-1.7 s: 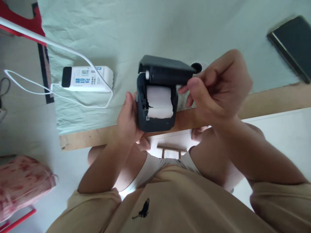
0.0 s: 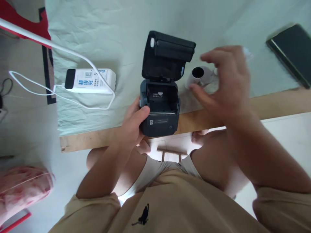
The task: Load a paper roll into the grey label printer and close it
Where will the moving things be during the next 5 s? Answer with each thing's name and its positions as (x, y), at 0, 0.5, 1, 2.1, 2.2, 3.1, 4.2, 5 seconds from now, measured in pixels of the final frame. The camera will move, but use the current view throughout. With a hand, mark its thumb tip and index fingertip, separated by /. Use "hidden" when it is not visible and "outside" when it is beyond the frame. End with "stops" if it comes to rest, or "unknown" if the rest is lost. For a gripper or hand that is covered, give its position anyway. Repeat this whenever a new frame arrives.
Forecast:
thin white paper roll with wide black core: (197, 77) (189, 84) (159, 102) hidden hidden hidden hidden hidden
right hand: (195, 83)/(198, 59) (185, 92)/(190, 82) (168, 106)/(166, 112) (180, 106)/(181, 82) (173, 109)/(172, 82) (167, 108)/(166, 83) (169, 105)/(169, 81) (172, 114)/(169, 87)

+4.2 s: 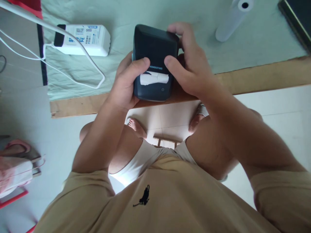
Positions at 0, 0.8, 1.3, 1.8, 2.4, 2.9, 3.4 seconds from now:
thin white paper roll with wide black core: hidden hidden hidden (159, 61) (158, 63) outside (197, 45)
left hand: (148, 58)/(154, 56) (133, 47)/(151, 52) (136, 38)/(142, 61) (129, 49)/(143, 54) (134, 50)/(144, 58) (135, 53)/(144, 57) (134, 52)/(145, 57)
right hand: (163, 61)/(163, 33) (164, 69)/(163, 38) (167, 79)/(170, 29) (182, 13)/(183, 14) (165, 61)/(164, 65) outside (184, 57)/(194, 44)

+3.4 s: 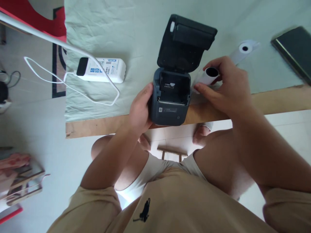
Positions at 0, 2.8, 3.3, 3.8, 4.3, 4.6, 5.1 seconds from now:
grey label printer: (172, 95) (170, 90) (167, 94) (166, 95) (163, 96) (163, 94) (164, 92)
thick white paper roll with narrow core: (242, 52) hidden hidden (197, 79) (167, 83) (163, 87) (165, 91)
left hand: (151, 82)/(161, 88) (157, 90)/(164, 79) (161, 88)/(159, 87) (162, 87)/(160, 85) (154, 93)/(158, 86) (158, 88)/(158, 83) (160, 100)/(154, 77)

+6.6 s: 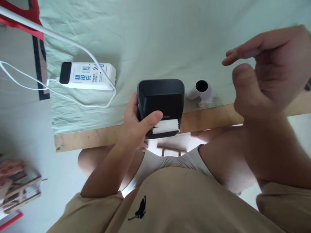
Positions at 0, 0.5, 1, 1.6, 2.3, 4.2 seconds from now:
grey label printer: (163, 107) (163, 107) (165, 105) (161, 106) (165, 106) (172, 98)
right hand: (235, 67)/(227, 50) (220, 70)/(219, 60) (210, 78)/(206, 73) (209, 87)/(208, 80) (210, 87)/(211, 75) (219, 79)/(248, 16)

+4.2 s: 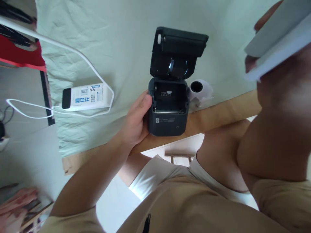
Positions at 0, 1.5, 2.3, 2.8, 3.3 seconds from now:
thick white paper roll with narrow core: (279, 36) (222, 64) stops
thin white paper roll with wide black core: (196, 91) hidden (170, 107) hidden hidden
left hand: (152, 90)/(160, 98) (159, 97)/(163, 91) (170, 111)/(161, 93) (170, 119)/(160, 91) (157, 97)/(162, 92)

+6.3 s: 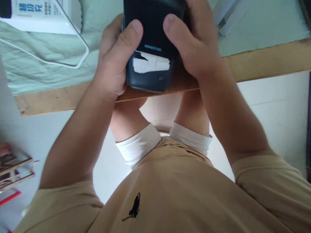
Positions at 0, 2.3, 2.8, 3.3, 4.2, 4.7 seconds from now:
grey label printer: (152, 40) (147, 36) (148, 40) (149, 44) (149, 37) (147, 39)
left hand: (128, 18)/(153, 1) (139, 32)/(141, 18) unknown

